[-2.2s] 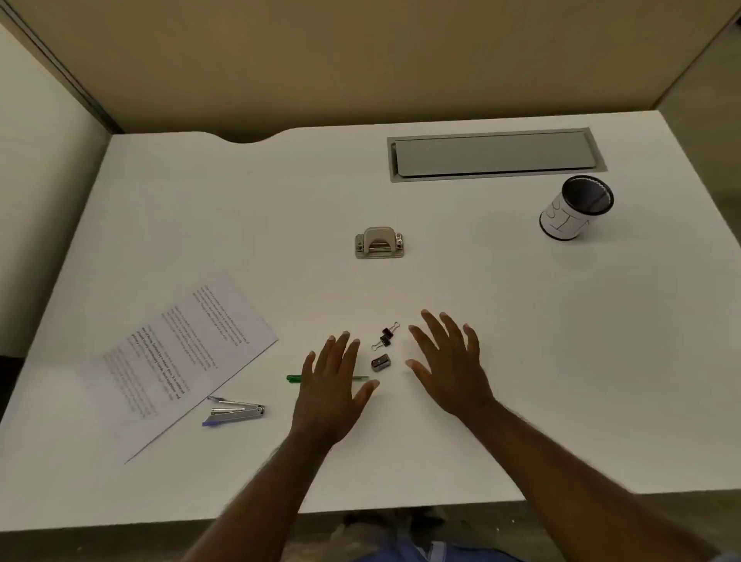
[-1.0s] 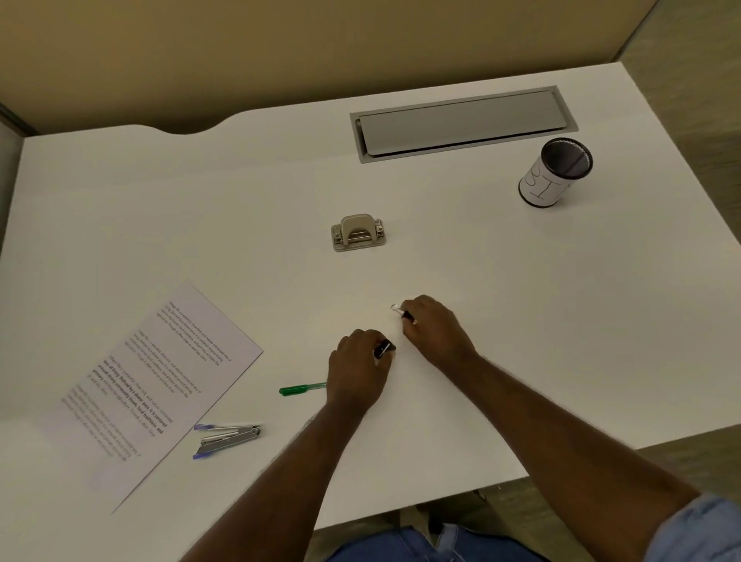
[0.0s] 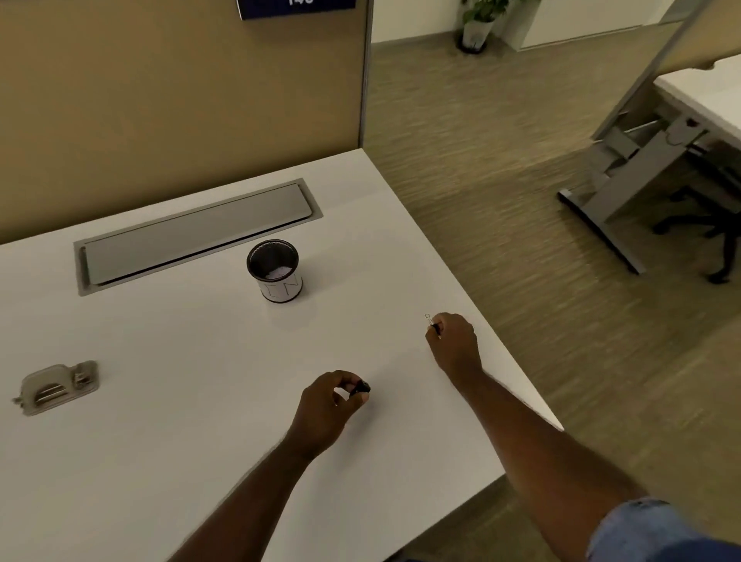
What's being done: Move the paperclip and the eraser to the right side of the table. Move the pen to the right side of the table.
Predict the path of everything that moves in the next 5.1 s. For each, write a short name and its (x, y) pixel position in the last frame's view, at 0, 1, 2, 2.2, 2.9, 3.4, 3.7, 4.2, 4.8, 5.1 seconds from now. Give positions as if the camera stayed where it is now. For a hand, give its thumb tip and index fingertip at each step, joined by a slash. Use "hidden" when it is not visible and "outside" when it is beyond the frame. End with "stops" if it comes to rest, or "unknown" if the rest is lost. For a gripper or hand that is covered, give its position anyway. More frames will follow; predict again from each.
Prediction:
black binder clip: (435, 327) (434, 300) stops
small dark eraser: (360, 387) (382, 348) (452, 323) stops
green pen: outside outside outside outside outside outside (70, 510) (398, 364) (437, 314) (445, 307)
silver and blue stapler: outside outside outside outside outside outside outside (234, 426) (292, 413) (318, 403)
left hand: (365, 394)/(366, 388) (396, 348)/(397, 333) (290, 426)/(283, 395) (183, 502)/(180, 485) outside outside outside (209, 446)/(228, 443) (271, 432)/(287, 429) (302, 419)/(315, 417)
right hand: (436, 329)/(436, 334) (394, 344)/(388, 338) (408, 352)/(421, 337) (305, 435)/(305, 429) outside outside (125, 496)/(128, 498) (402, 374)/(401, 377) (441, 321)/(442, 323) (431, 319)/(434, 325)

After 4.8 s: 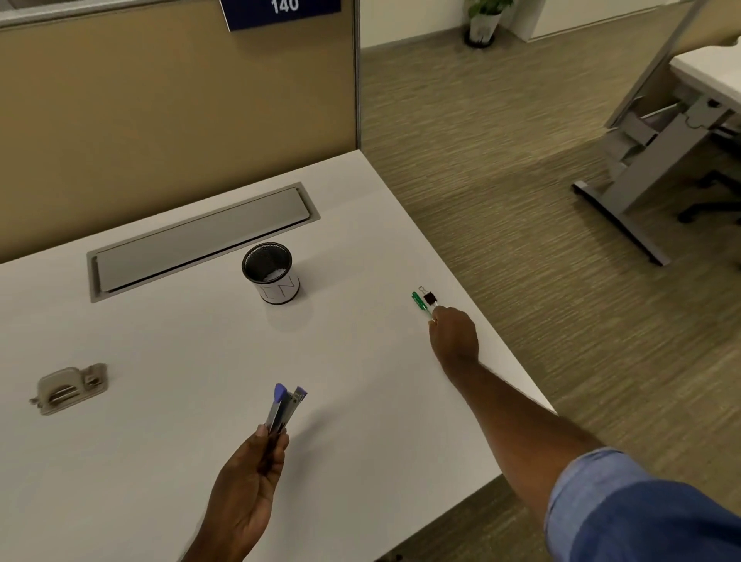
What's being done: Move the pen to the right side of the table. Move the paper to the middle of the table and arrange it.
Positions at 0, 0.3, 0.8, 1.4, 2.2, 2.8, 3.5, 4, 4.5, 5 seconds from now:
silver and blue stapler: (282, 411) (308, 401) (360, 359) (415, 314) (411, 312) (339, 341) hidden hidden hidden hidden
left hand: (262, 430)/(278, 427) (293, 417)/(307, 415) (355, 381)/(364, 376) (307, 438)/(293, 401) (281, 447)/(258, 406) outside/(1, 556) outside outside outside outside
right hand: (436, 318)/(437, 320) (424, 316)/(427, 322) (352, 361)/(353, 368) (427, 317)/(429, 317) (409, 321)/(422, 309) (135, 505)/(138, 493) outside outside outside outside

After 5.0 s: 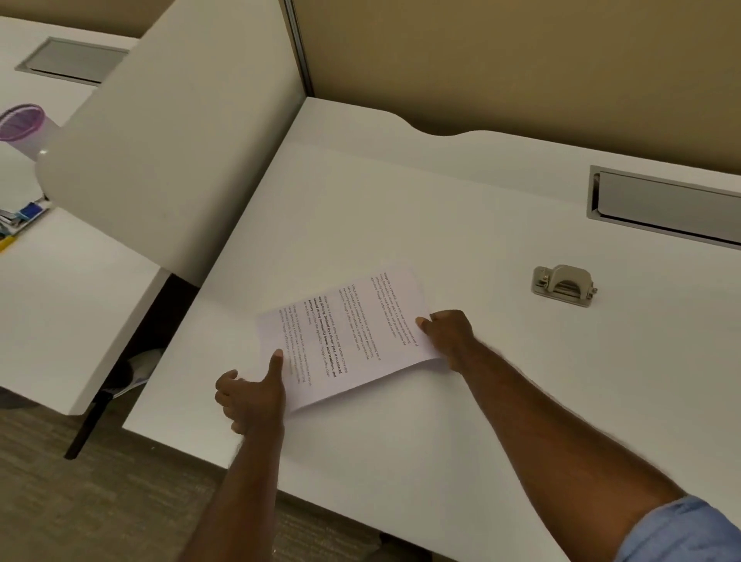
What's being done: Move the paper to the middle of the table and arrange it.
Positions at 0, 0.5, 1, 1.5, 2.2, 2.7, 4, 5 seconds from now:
printed sheet of paper: (347, 335) (427, 350) (555, 365) (565, 352) (556, 347) (555, 344) (557, 338) (546, 337)
left hand: (283, 354)/(237, 375) (342, 345)/(347, 364) (461, 334)/(464, 351) (474, 320)/(479, 334) (470, 313)/(477, 327) (470, 308)/(479, 320) (515, 329)/(488, 285) (525, 344)/(499, 294)
right hand: (418, 320)/(423, 333) (511, 360)/(521, 382) (643, 394)/(626, 411) (654, 381)/(638, 397) (649, 376)/(633, 394) (649, 374)/(638, 391) (654, 318)/(661, 327) (538, 236)/(558, 216)

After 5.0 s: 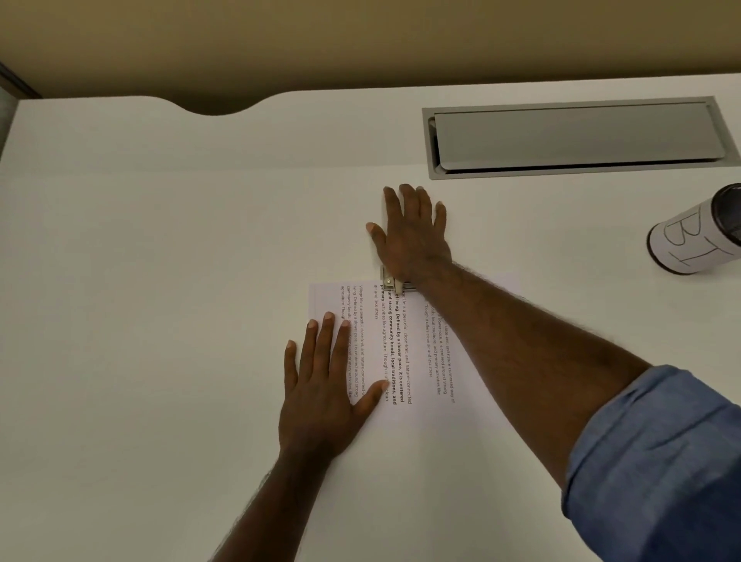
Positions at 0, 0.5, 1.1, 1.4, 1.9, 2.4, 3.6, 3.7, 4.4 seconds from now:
printed sheet of paper: (411, 350) (411, 350) (411, 350) (411, 350) (417, 347) (413, 347) (420, 348) (421, 347) (417, 401)
left hand: (383, 379)/(340, 320) (382, 378)/(340, 320) (382, 381)/(340, 321) (383, 384)/(340, 321) (383, 385)/(340, 323) (382, 382)/(340, 322) (318, 375)/(318, 392) (318, 380)/(320, 391) (306, 442)/(315, 453)
right hand: (374, 224)/(392, 189) (370, 212)/(394, 184) (469, 368)/(544, 377) (471, 372)/(548, 383) (485, 369)/(542, 368) (456, 370)/(525, 369) (509, 359)/(516, 374) (510, 358)/(515, 373) (522, 415)/(514, 428)

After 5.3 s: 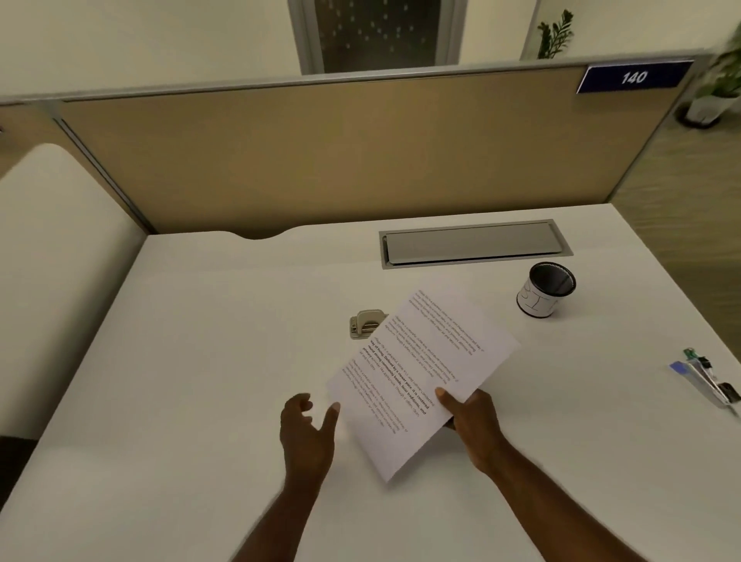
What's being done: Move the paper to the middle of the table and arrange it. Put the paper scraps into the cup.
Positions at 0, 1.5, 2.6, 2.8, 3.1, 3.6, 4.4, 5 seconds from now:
printed sheet of paper: (419, 373) (374, 371) (361, 325) (323, 358) (228, 412) (166, 433) stops
left hand: (338, 402)/(315, 392) (323, 408)/(327, 400) (299, 337)/(304, 342) (260, 354)/(265, 360) (170, 402)/(175, 411) (113, 423)/(117, 426) (215, 438)/(213, 418) (372, 490)/(335, 447)
right hand: (437, 393)/(441, 371) (439, 381)/(433, 376) (410, 310)/(410, 312) (370, 337)/(372, 342) (278, 390)/(281, 395) (214, 412)/(214, 420) (359, 405)/(359, 402) (387, 431)/(387, 388)

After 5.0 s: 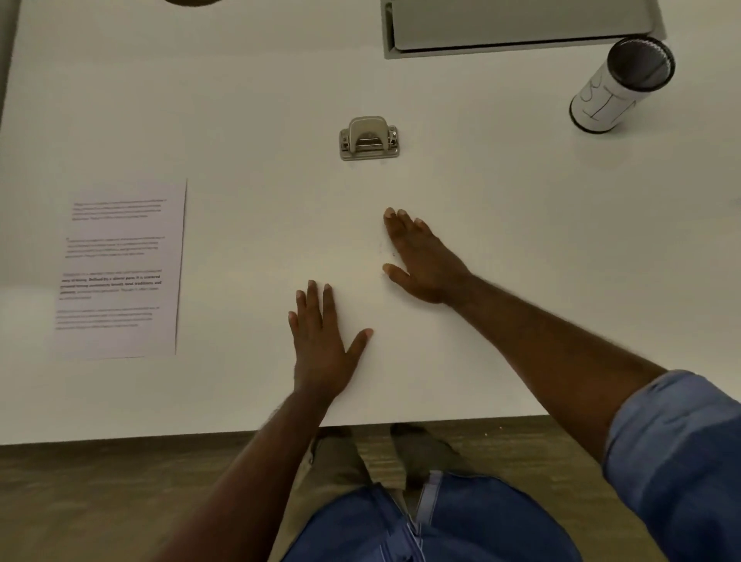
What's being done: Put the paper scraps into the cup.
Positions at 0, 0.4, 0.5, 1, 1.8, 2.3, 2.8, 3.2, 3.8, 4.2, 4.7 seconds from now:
tiny printed paper scrap: (394, 254) (394, 254) (394, 254) (394, 254) (411, 257) (423, 259) (439, 262) (447, 275) (450, 277) (476, 246) (627, 129)
tiny white paper scrap: hidden (391, 275) (391, 275) (391, 275) (391, 275) (391, 275) (396, 265) (401, 262) (401, 268) (404, 237) (622, 76)
left hand: (369, 327)/(326, 286) (408, 312)/(362, 264) (418, 311)/(374, 260) (385, 325)/(334, 278) (378, 325)/(327, 280) (377, 291)/(368, 275) (396, 269)/(387, 260) (403, 273)/(401, 258) (400, 266)/(395, 265) (399, 233)/(396, 240) (573, 107)/(572, 119)
right hand: (387, 269)/(389, 221) (431, 281)/(439, 237) (448, 286)/(455, 245) (409, 286)/(404, 257) (403, 273)/(391, 282) (422, 266)/(423, 258) (441, 264)/(443, 257) (449, 276)/(454, 268) (450, 276)/(455, 271) (482, 242)/(489, 237) (629, 127)/(653, 112)

